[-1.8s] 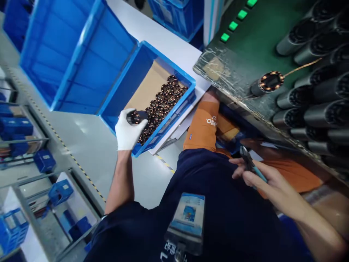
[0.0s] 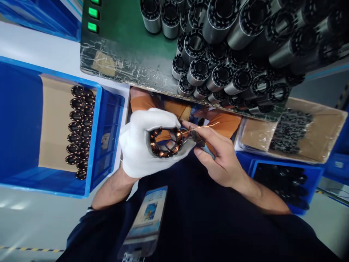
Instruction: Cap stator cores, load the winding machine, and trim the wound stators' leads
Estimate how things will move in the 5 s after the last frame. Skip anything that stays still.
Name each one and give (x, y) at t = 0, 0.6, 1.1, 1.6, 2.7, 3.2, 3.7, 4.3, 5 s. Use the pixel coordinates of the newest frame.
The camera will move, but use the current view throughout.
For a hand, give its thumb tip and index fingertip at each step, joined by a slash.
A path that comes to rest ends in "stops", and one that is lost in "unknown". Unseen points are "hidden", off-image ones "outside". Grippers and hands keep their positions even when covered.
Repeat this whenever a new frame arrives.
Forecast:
copper-wound stator: (165, 142) (170, 133) (194, 138) (193, 145) (198, 149) (200, 149) (199, 144) (34, 175) (70, 171)
teal-handled wire cutters: (202, 143) (191, 127) (223, 123) (223, 159) (213, 155) (216, 152) (213, 131) (158, 146) (76, 160)
left hand: (192, 147)/(173, 121) (181, 135)/(176, 120) (177, 158)/(184, 133) (211, 165)/(206, 148) (202, 155)/(199, 147) (206, 159)/(201, 156) (201, 158)/(199, 131) (50, 170)/(35, 167) (67, 170)/(68, 167)
right hand: (195, 150)/(183, 126) (184, 131)/(178, 133) (194, 156)/(199, 132) (227, 159)/(206, 141) (219, 156)/(201, 137) (218, 150)/(199, 135) (199, 155)/(197, 143) (157, 158)/(163, 159) (84, 164)/(73, 160)

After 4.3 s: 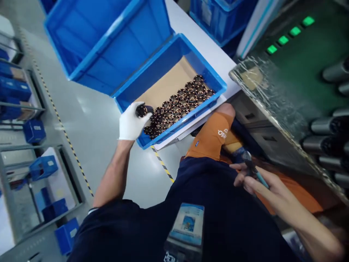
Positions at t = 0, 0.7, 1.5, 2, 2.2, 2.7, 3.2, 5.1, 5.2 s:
copper-wound stator: (143, 111) (147, 121) hidden hidden hidden hidden hidden hidden hidden
teal-handled wire cutters: (255, 172) (179, 124) (167, 108) hidden hidden hidden hidden hidden hidden
left hand: (152, 115)/(146, 106) (148, 120)/(147, 117) (142, 118)/(143, 112) (257, 206)/(267, 210) (241, 204)/(244, 203) outside outside unknown
right hand: (244, 180)/(239, 183) (179, 132)/(173, 121) (256, 160)/(253, 152) outside outside (299, 259)/outside outside outside outside

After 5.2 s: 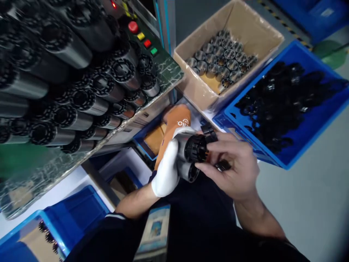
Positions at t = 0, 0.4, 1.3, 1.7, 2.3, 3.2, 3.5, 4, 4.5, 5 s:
pair of steel stator cores: (187, 156) (183, 156) (178, 146) (179, 148) (179, 149) (188, 149) (195, 160) stops
handful of black plastic end caps: (208, 148) (201, 152) (200, 165) (200, 165) (198, 165) (205, 156) (207, 153) (218, 151) (203, 154) (203, 159)
left hand: (166, 137)/(191, 133) (176, 142)/(192, 135) (165, 128)/(182, 128) (149, 133)/(173, 123) (164, 134)/(187, 134) (172, 132)/(195, 139) (205, 159)/(199, 144) (189, 139)/(205, 150) (190, 143)/(201, 145) (191, 148)/(201, 148)
right hand: (195, 163)/(200, 148) (192, 164)/(198, 142) (190, 173)/(198, 153) (183, 172)/(195, 152) (179, 173)/(192, 156) (196, 154)/(203, 144) (213, 142)/(205, 139) (209, 162)/(219, 149) (200, 164)/(207, 144) (196, 170)/(209, 149)

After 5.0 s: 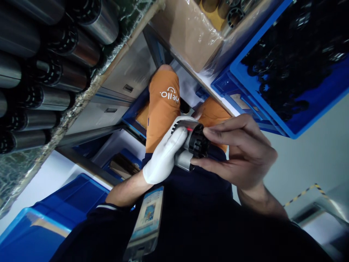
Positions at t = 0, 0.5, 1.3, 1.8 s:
pair of steel stator cores: (187, 143) (179, 141) (170, 136) (228, 117)
left hand: (181, 126)/(196, 124) (186, 141)/(185, 121) (182, 133)/(182, 122) (259, 106)/(243, 106)
right hand: (190, 156)/(208, 128) (210, 147)/(216, 99) outside (286, 40)/(289, 34)

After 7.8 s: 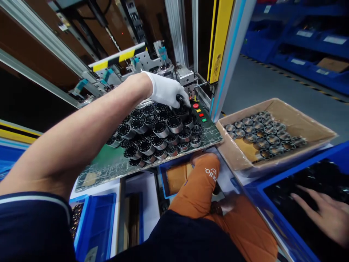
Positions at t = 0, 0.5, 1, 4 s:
left hand: (175, 106)/(189, 106) (176, 107)/(183, 108) (192, 109)/(196, 96) (229, 209)/(245, 218)

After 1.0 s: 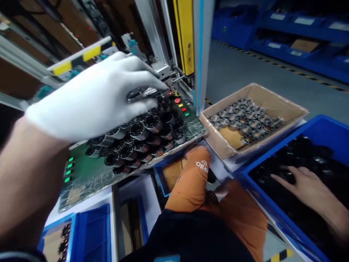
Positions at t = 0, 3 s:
left hand: (150, 106)/(162, 91) (211, 200)/(227, 206)
right hand: (272, 172)/(273, 171) (216, 230)/(215, 234)

